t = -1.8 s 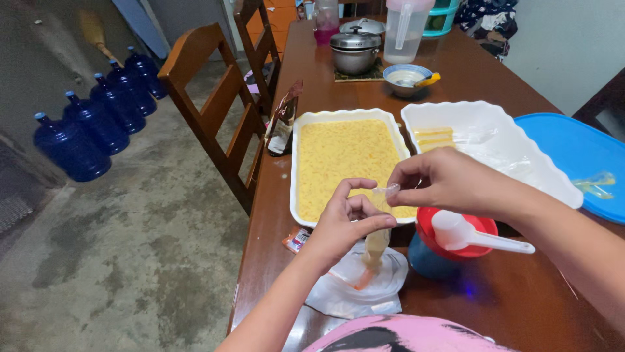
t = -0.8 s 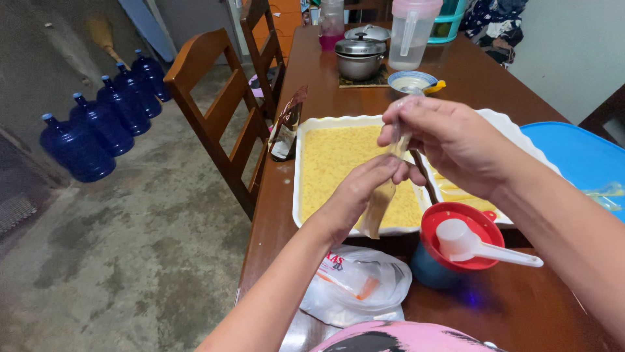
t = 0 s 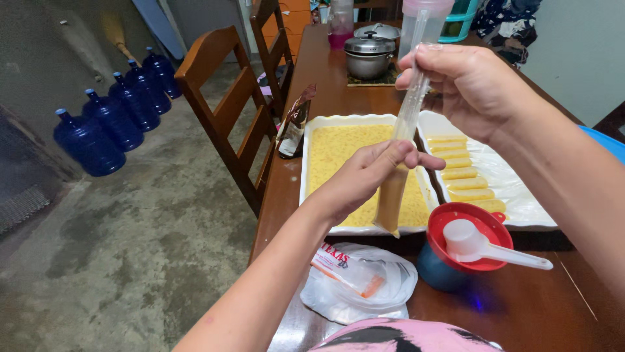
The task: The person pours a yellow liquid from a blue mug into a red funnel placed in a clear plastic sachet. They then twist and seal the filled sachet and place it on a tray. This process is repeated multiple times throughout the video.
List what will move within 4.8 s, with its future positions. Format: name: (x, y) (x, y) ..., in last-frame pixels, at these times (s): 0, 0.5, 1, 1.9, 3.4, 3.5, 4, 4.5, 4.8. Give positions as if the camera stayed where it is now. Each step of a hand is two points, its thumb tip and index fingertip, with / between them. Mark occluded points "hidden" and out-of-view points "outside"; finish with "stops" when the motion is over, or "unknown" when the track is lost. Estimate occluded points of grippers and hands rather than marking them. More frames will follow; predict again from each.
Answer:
clear plastic sachet with yellow filling: (398, 164) (402, 181) (386, 184) (372, 140) (354, 152) (356, 151) (376, 147) (396, 142) (393, 147)
left hand: (403, 142)/(407, 169) (414, 137)/(413, 165) (371, 133)/(383, 151) (349, 105)/(357, 118) (397, 120)/(391, 134) (385, 107)/(385, 119) (417, 110)/(417, 111) (408, 106)/(414, 113) (408, 116)/(411, 120)
right hand: (422, 53)/(408, 63) (420, 69)/(414, 71) (429, 107)/(398, 124) (377, 174)/(363, 174) (410, 135)/(407, 118) (418, 131)/(414, 120) (419, 99)/(429, 108) (427, 117)/(409, 107) (424, 121)/(417, 116)

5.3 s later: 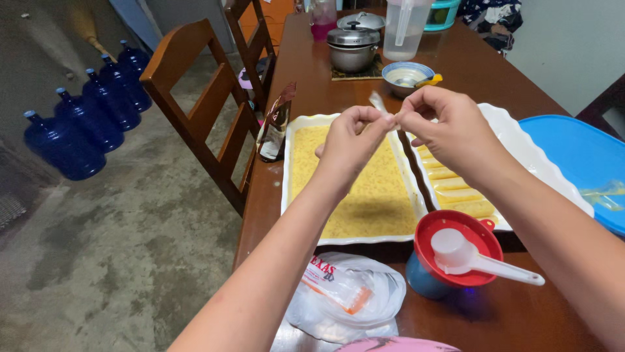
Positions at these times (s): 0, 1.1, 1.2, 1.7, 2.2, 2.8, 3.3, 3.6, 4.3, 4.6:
clear plastic sachet with yellow filling: (381, 110) (387, 146) (398, 144) (410, 75) (422, 146) (489, 146) (506, 118) (503, 151) (439, 141) (439, 141)
left hand: (391, 119)/(382, 120) (389, 102)/(388, 112) (396, 98)/(387, 100) (408, 86)/(422, 104) (431, 108)/(449, 131) (493, 125)/(492, 150) (492, 153)/(485, 147) (482, 182)/(469, 153) (363, 293)/(340, 281) (345, 279)/(339, 280)
right hand: (402, 116)/(404, 121) (404, 98)/(400, 96) (411, 80)/(408, 79) (420, 32)/(421, 31) (447, 9)/(445, 14) (555, 7)/outside (613, 14)/(591, 26) (490, 152)/(484, 127) (399, 202)/(393, 200) (365, 284)/(357, 281)

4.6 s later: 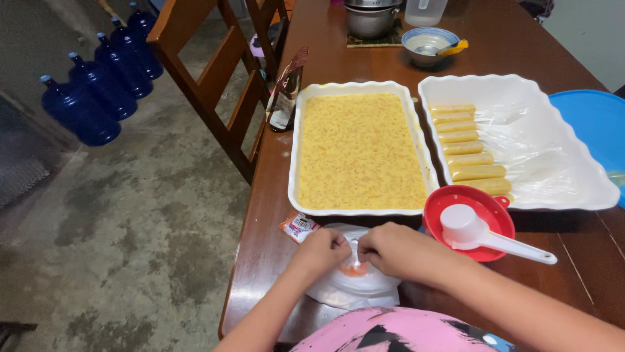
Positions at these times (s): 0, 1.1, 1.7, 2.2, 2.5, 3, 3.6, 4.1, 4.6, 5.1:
clear plastic sachet: hidden hidden hidden (399, 200) (414, 221) (438, 136) (417, 242) (422, 132) (328, 212) (362, 217)
left hand: (347, 251)/(341, 251) (356, 266)/(355, 227) (351, 272)/(352, 244) (365, 260)/(354, 229) (394, 172)/(395, 168) (369, 212)/(376, 209) (419, 213)/(424, 183) (336, 190)/(345, 189) (336, 187)/(325, 196) (354, 189)/(351, 204)
right hand: (365, 257)/(358, 254) (355, 258)/(356, 247) (352, 258)/(354, 247) (420, 159)/(411, 160) (416, 164)/(401, 141) (518, 75)/(514, 72) (435, 136)/(425, 134) (519, 77)/(519, 76) (388, 196)/(384, 198) (369, 198)/(370, 209)

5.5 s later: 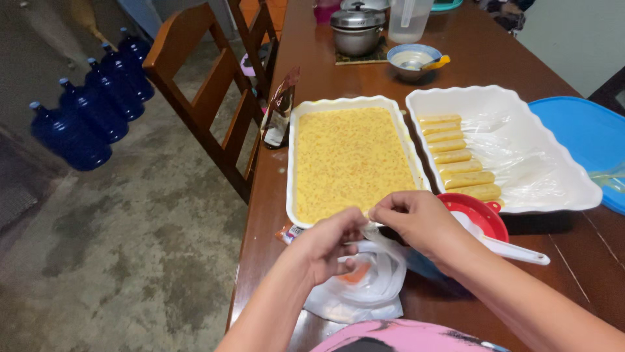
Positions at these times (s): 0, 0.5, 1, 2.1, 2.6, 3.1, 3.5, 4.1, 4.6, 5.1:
clear plastic sachet: (395, 249) (411, 255) (409, 279) (389, 232) (423, 264) (422, 264) (418, 271) (413, 274) (385, 259) (364, 259)
red funnel: (472, 221) (472, 221) (472, 221) (472, 221) (463, 233) (468, 200) (437, 186) (385, 195) (382, 197) (363, 210)
white plastic measuring scoop: (486, 242) (486, 242) (486, 242) (486, 242) (479, 241) (488, 203) (455, 189) (403, 195) (398, 200) (400, 132)
left hand: (364, 217)/(360, 226) (372, 222)/(372, 231) (373, 229)/(377, 240) (394, 240)/(394, 233) (394, 235)/(392, 228) (399, 240)/(398, 230) (407, 239)/(408, 231) (382, 230)/(387, 232) (368, 231)/(372, 230) (352, 243)/(356, 237)
right hand: (375, 213)/(376, 222) (382, 224)/(387, 237) (379, 224)/(377, 234) (395, 224)/(397, 234) (483, 196)/(479, 196) (498, 182)/(489, 187) (463, 166)/(456, 170) (434, 170)/(456, 204) (428, 194)/(445, 216) (427, 122)/(428, 125)

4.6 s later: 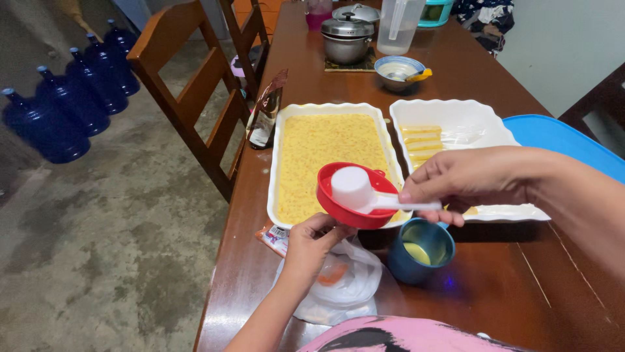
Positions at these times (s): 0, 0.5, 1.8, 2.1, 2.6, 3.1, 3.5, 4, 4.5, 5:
clear plastic sachet: (359, 256) (340, 256) (341, 260) (341, 263) (352, 264) (353, 261) (352, 259) (349, 249) (359, 255) (358, 247)
red funnel: (358, 197) (340, 209) (342, 209) (339, 214) (341, 202) (346, 197) (352, 200) (353, 177) (366, 181) (367, 165)
white plastic measuring scoop: (371, 196) (377, 134) (377, 187) (356, 181) (370, 154) (361, 188) (362, 179) (363, 170) (373, 177) (374, 160)
left hand: (345, 229)/(348, 228) (328, 241)/(333, 234) (332, 244)/(336, 239) (330, 247)/(334, 241) (333, 234)/(337, 235) (337, 227)/(341, 221) (340, 231)/(344, 223) (342, 214)/(346, 205) (353, 215)/(356, 203) (357, 203)/(359, 190)
right hand: (400, 192)/(416, 214) (403, 126)/(404, 129) (386, 183)/(386, 187) (387, 182)/(386, 186) (407, 155)/(404, 162) (402, 182)/(399, 179) (408, 209)/(406, 191) (403, 187)/(400, 172) (408, 184)/(407, 168) (416, 164)/(414, 146)

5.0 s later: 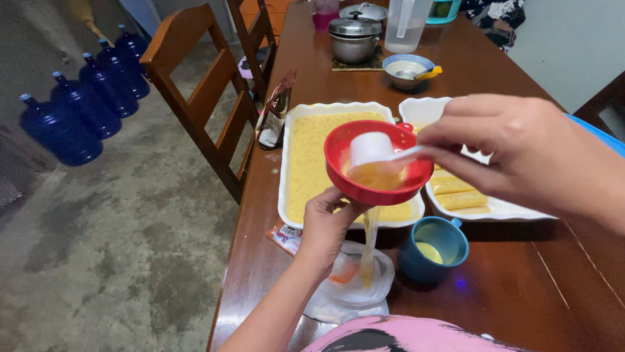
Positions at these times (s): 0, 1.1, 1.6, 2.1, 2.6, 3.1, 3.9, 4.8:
clear plastic sachet: (369, 246) (363, 231) (362, 231) (363, 231) (364, 226) (369, 222) (368, 181) (380, 145)
red funnel: (378, 163) (382, 151) (396, 152) (404, 144) (402, 138) (452, 124) (447, 236) (447, 236)
white plastic measuring scoop: (387, 157) (399, 152) (412, 147) (420, 138) (420, 130) (473, 120) (460, 239) (460, 239)
left hand: (368, 202)/(370, 189) (370, 193)/(372, 178) (377, 198)/(380, 190) (379, 201)/(379, 191) (378, 201)/(379, 193) (383, 200)/(384, 191) (381, 138)/(384, 132) (389, 100)/(395, 125)
right hand: (429, 162)/(427, 144) (418, 94)/(411, 111) (414, 114)/(410, 126) (417, 107)/(414, 119) (420, 105)/(415, 120) (478, 100)/(466, 111) (458, 202)/(461, 201) (418, 20)/(401, 51)

